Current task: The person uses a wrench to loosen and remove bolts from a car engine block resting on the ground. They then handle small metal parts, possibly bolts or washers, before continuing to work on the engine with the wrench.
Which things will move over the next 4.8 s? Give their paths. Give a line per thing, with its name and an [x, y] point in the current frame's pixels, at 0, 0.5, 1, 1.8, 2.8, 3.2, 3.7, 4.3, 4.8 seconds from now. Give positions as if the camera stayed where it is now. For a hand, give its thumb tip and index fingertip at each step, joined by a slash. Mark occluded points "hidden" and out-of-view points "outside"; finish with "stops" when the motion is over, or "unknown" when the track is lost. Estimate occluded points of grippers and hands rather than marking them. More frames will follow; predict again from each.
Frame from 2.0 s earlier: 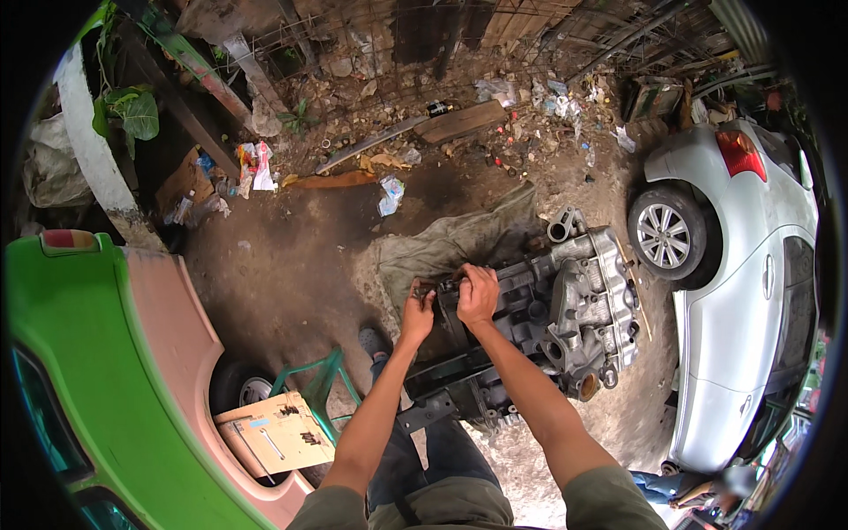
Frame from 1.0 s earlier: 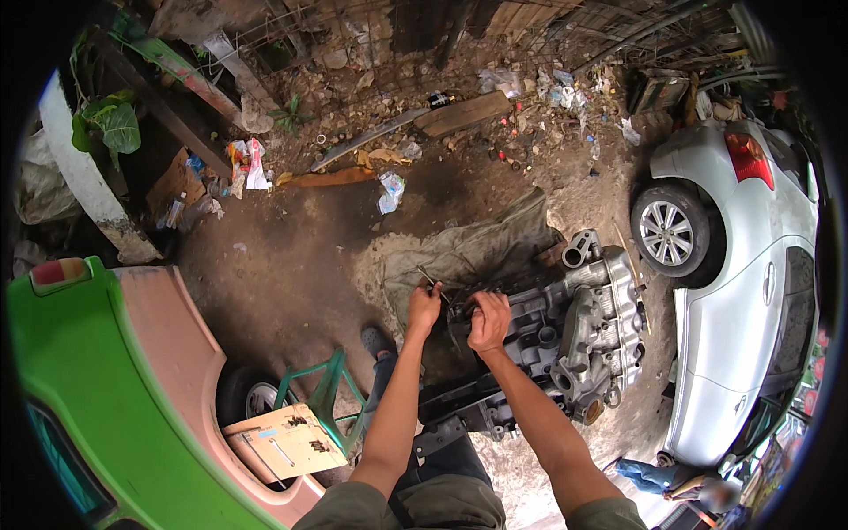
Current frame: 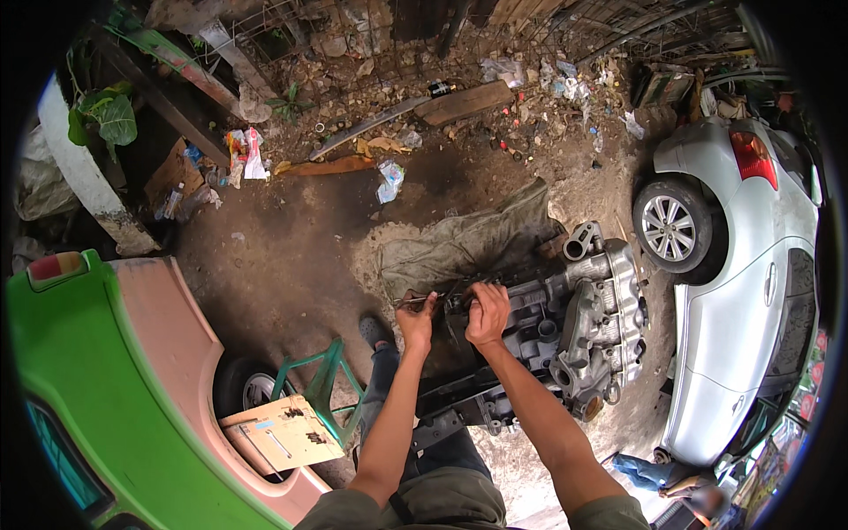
small metal wrench: [419, 299] [423, 309] [426, 309] [429, 311] [414, 285] [419, 282] [416, 296] [424, 307] [433, 274]
left hand: [432, 291]/[427, 298] [438, 297]/[433, 304] [438, 296]/[438, 300] [438, 305]/[439, 302] [417, 278]/[424, 284] [425, 281]/[423, 278] [431, 294]/[426, 294] [439, 301]/[435, 304] [439, 281]/[438, 285]

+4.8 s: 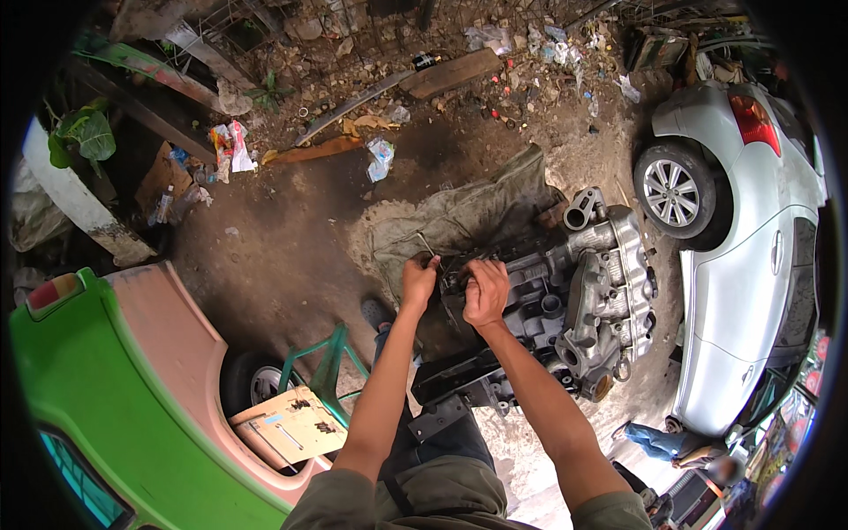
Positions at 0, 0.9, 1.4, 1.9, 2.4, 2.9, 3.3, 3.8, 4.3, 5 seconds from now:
small metal wrench: [429, 252] [415, 282] [419, 280] [422, 281] [423, 280] [423, 283] [420, 284] [418, 284] [417, 293] [426, 282]
left hand: [436, 258]/[435, 262] [433, 273]/[426, 282] [434, 271]/[428, 269] [438, 269]/[432, 277] [436, 267]/[432, 270] [436, 277]/[435, 277] [435, 276]/[432, 279] [431, 276]/[427, 282] [430, 284]/[428, 283] [433, 282]/[430, 276]

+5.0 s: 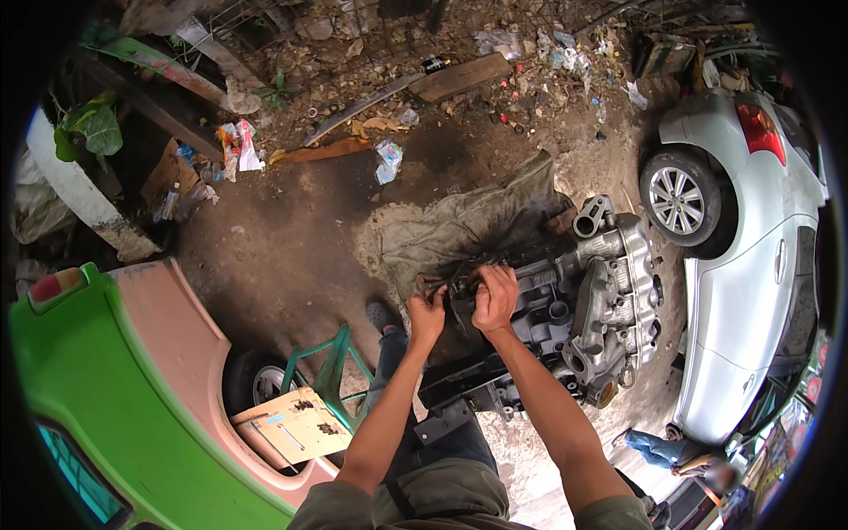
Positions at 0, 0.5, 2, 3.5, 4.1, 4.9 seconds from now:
small metal wrench: [433, 286] [440, 265] [445, 308] [451, 307] [458, 305] [460, 294]
left hand: [441, 286]/[438, 280] [451, 262]/[450, 266] [447, 308]/[448, 298] [456, 301]/[458, 286] [462, 303]/[461, 283] [466, 309]/[464, 283]
right hand: [477, 288]/[478, 275] [475, 292]/[477, 279] [493, 283]/[494, 272] [491, 287]/[491, 275] [475, 290]/[480, 272] [477, 285]/[483, 271]

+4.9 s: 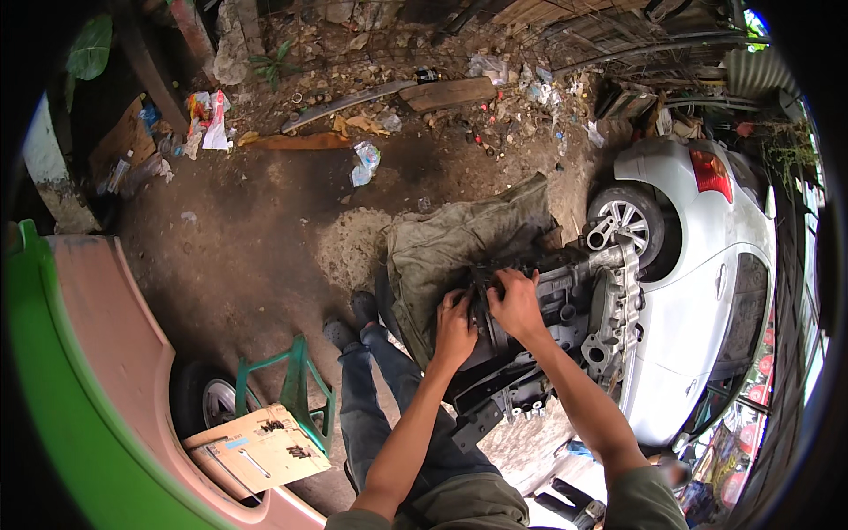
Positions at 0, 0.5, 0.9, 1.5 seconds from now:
small metal wrench: [468, 299] [461, 264] [466, 271] [439, 290]
left hand: [473, 314]/[473, 288] [469, 276]/[465, 272] [468, 263]/[467, 280] [454, 279]/[453, 283]

